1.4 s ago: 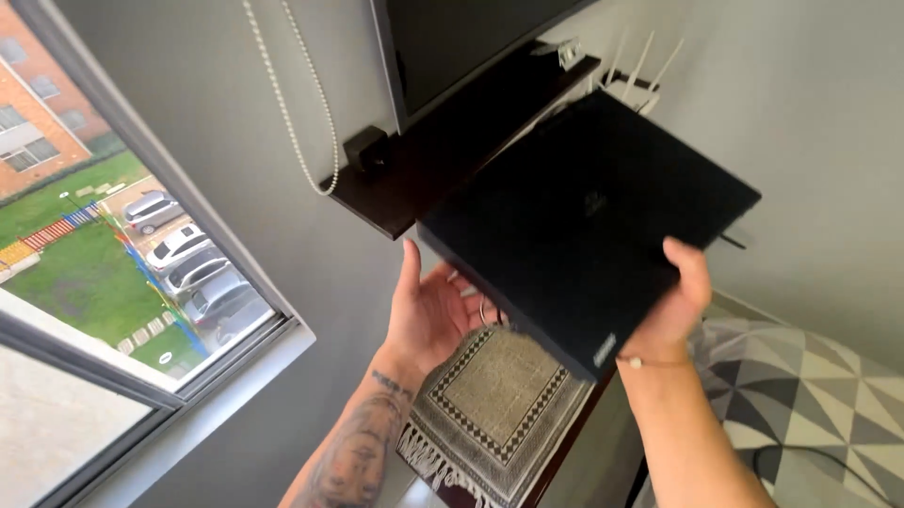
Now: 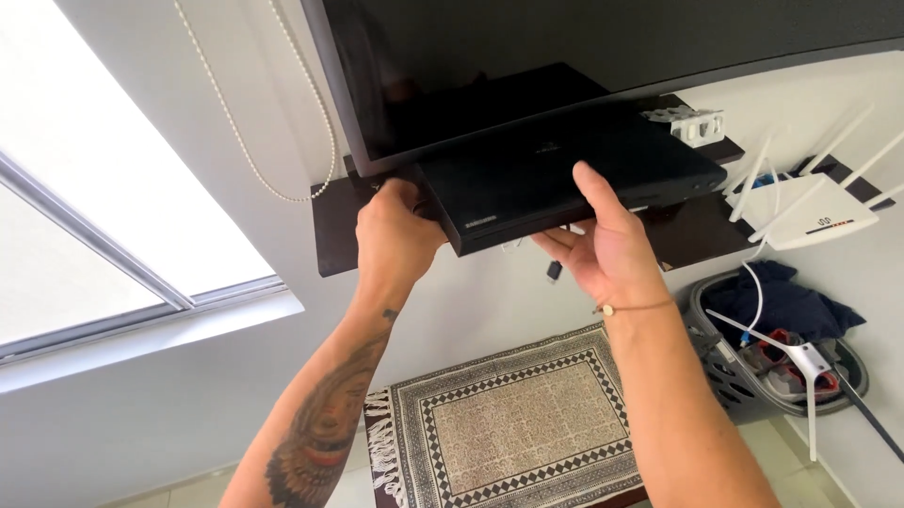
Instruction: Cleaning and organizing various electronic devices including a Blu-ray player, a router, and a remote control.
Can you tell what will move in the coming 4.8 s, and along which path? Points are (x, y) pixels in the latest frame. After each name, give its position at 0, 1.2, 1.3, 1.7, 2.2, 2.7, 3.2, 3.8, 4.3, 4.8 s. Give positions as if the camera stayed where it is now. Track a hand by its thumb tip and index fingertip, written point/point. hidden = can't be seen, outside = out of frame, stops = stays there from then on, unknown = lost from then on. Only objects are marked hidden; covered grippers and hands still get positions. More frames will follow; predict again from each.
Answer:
black Samsung Blu-ray player: (565, 172) (665, 223) (657, 222) (639, 210) (609, 186) (647, 244) (648, 241) (622, 214) (590, 169) (591, 172)
bundle of black cables: (427, 205) (447, 179) (475, 148) (470, 146) (478, 124) (499, 136) (589, 112) (579, 107) hidden hidden
left hand: (430, 223)/(425, 200) (456, 181)/(427, 194) (457, 168)/(433, 186) (446, 191)/(431, 152) (490, 165)/(464, 145) (568, 185)/(548, 163) (614, 124)/(571, 115) (580, 140)/(536, 124) (526, 248)/(461, 183) (492, 204)/(445, 176)
right hand: (577, 162)/(575, 183) (774, 250)/(757, 225) (754, 256)/(726, 222) (707, 249)/(684, 239) (649, 217)/(641, 219) (712, 295)/(699, 266) (714, 290)/(692, 266) (684, 240)/(664, 242) (622, 193)/(620, 199) (641, 172)/(620, 192)

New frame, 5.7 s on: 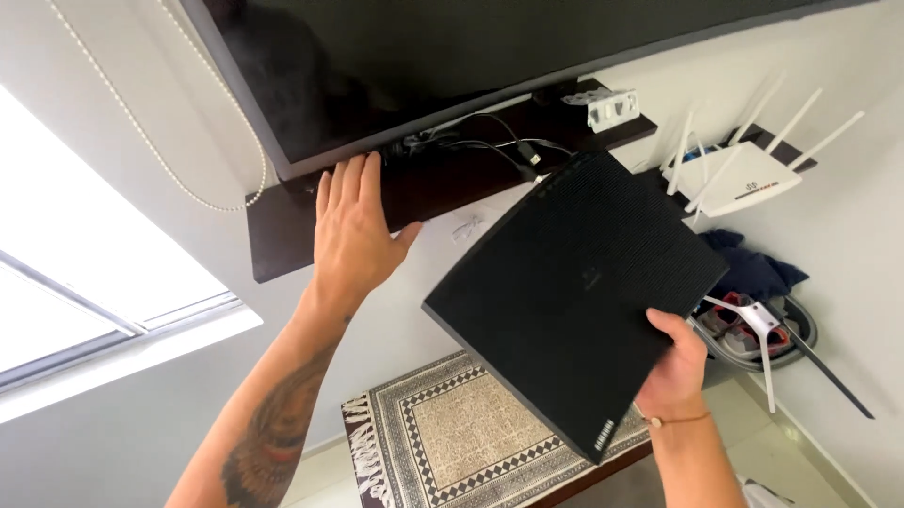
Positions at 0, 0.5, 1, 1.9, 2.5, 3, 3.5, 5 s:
black Samsung Blu-ray player: (582, 296) (600, 377) (630, 455) (520, 487) (510, 450) (511, 439) (619, 408) (619, 408)
bundle of black cables: (441, 144) (451, 203) (547, 347) (496, 403) (498, 389) (504, 383) (508, 386) outside
left hand: (414, 229)/(373, 155) (441, 236)/(417, 175) (511, 377)/(501, 362) (466, 425)/(464, 409) (471, 410)/(464, 394) (472, 404)/(478, 382) (473, 423)/(464, 398) outside
right hand: (651, 317)/(641, 290) (693, 390)/(681, 364) (696, 477)/(687, 458) (529, 505)/(532, 497) (521, 460)/(526, 455) (514, 455)/(525, 457) (526, 468)/(536, 468) unknown

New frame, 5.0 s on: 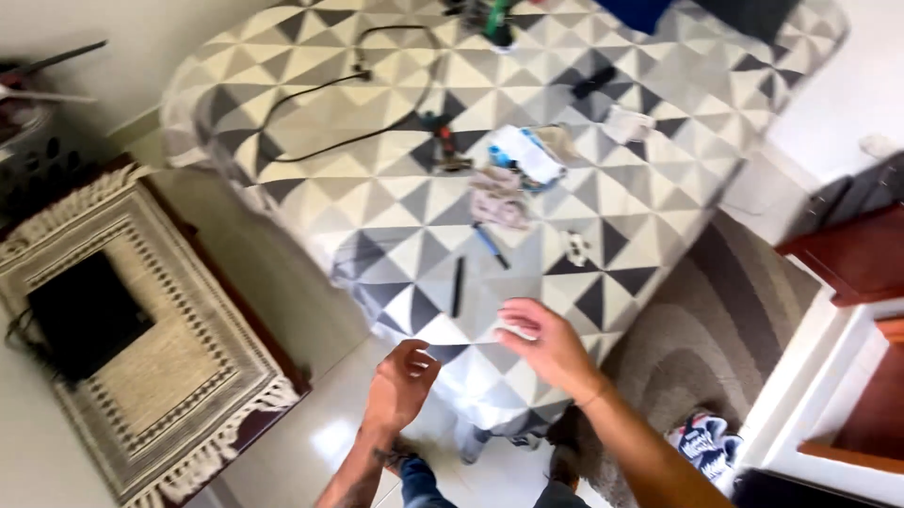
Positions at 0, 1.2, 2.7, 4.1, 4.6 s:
blue Blu-ray disc sleeve: (523, 158) (502, 162) (548, 162) (639, 133) (630, 201)
silver foil sleeve: (554, 145) (554, 145) (554, 145) (618, 195) (617, 247)
left hand: (435, 368)/(426, 349) (513, 196)/(479, 207) (553, 237)/(554, 245) (625, 204)/(617, 212) (625, 247)/(608, 257)
right hand: (498, 339)/(499, 308) (671, 242)/(660, 237) (547, 197)/(542, 193) (599, 196)/(609, 202) (601, 231)/(577, 225)

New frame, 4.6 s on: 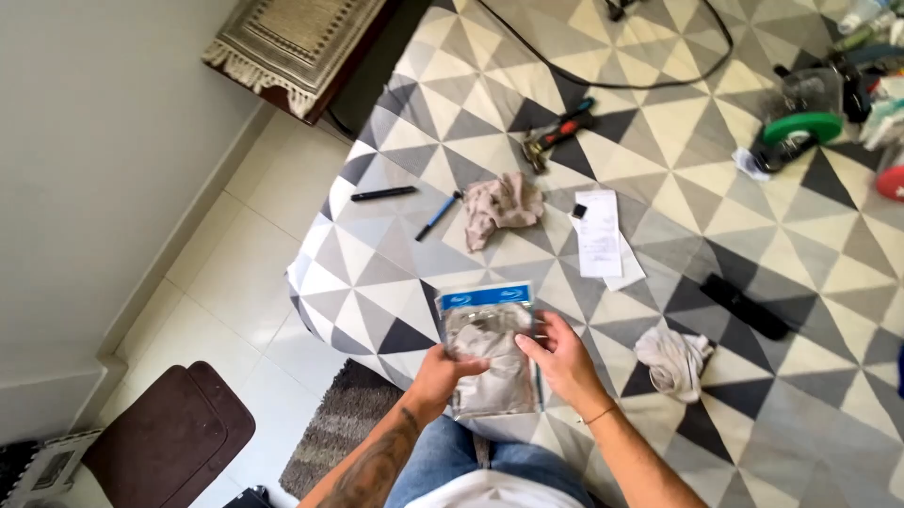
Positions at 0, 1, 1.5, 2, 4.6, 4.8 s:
blue Blu-ray disc sleeve: (487, 339) (138, 391) (75, 323) (14, 202) outside outside
silver foil sleeve: (490, 358) (47, 465) outside outside outside outside
left hand: (493, 369)/(485, 355) (148, 421)/(164, 390) (113, 350)/(120, 337) outside/(23, 216) unknown
right hand: (515, 340)/(528, 315) (151, 404)/(157, 383) (60, 332)/(64, 323) outside/(10, 187) (309, 36)/(313, 40) outside

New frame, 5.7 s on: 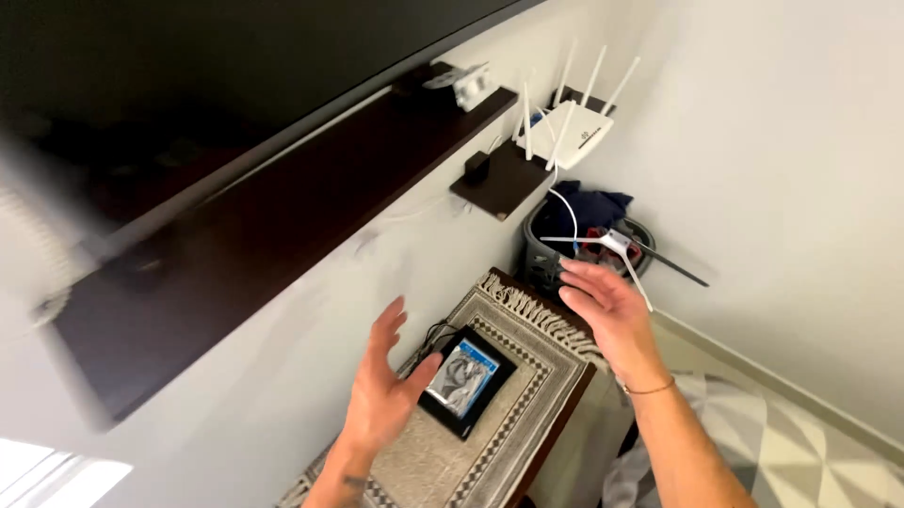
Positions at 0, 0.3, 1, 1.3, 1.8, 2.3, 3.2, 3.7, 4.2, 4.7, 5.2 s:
left hand: (437, 361)/(401, 304) (453, 331)/(413, 283) (518, 205)/(480, 184) (520, 211)/(478, 189) (480, 179)/(420, 168) (260, 149)/(139, 164) (215, 156)/(98, 184) (204, 171)/(102, 173) (120, 194)/(5, 212) (92, 211)/outside (431, 205)/(380, 178)
right hand: (567, 300)/(569, 268) (562, 244)/(565, 209) (569, 146)/(580, 114) (565, 160)/(562, 121) (535, 109)/(515, 53) (384, 120)/(368, 44) (288, 131)/(292, 67) (302, 128)/(298, 56) (323, 94)/(331, 34) (344, 102)/(337, 32) (523, 95)/(536, 65)

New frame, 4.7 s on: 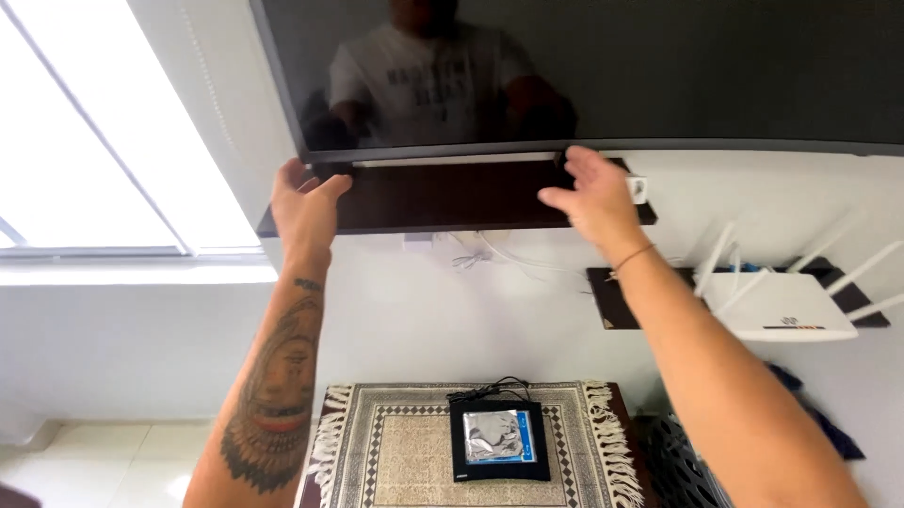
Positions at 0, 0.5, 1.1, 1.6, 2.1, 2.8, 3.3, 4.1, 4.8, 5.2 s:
white router antenna: (876, 306) (876, 306) outside outside outside (892, 355) outside stops
white router antenna: (863, 268) (863, 268) (863, 268) (863, 268) (863, 268) (863, 268) (874, 270) (868, 328) (839, 257) (834, 259)
left hand: (350, 185)/(298, 166) (547, 317)/(527, 268) (678, 341)/(650, 307) (784, 369)/(802, 323) (754, 338)/(767, 312) (762, 338)/(772, 315) stops
right hand: (540, 201)/(576, 148) (745, 278)/(786, 258) outside outside (877, 375)/(878, 375) (861, 384)/(859, 377) (871, 266)/(891, 255) (879, 346)/(885, 333) (843, 237)/(845, 237) (843, 258)/(841, 251)

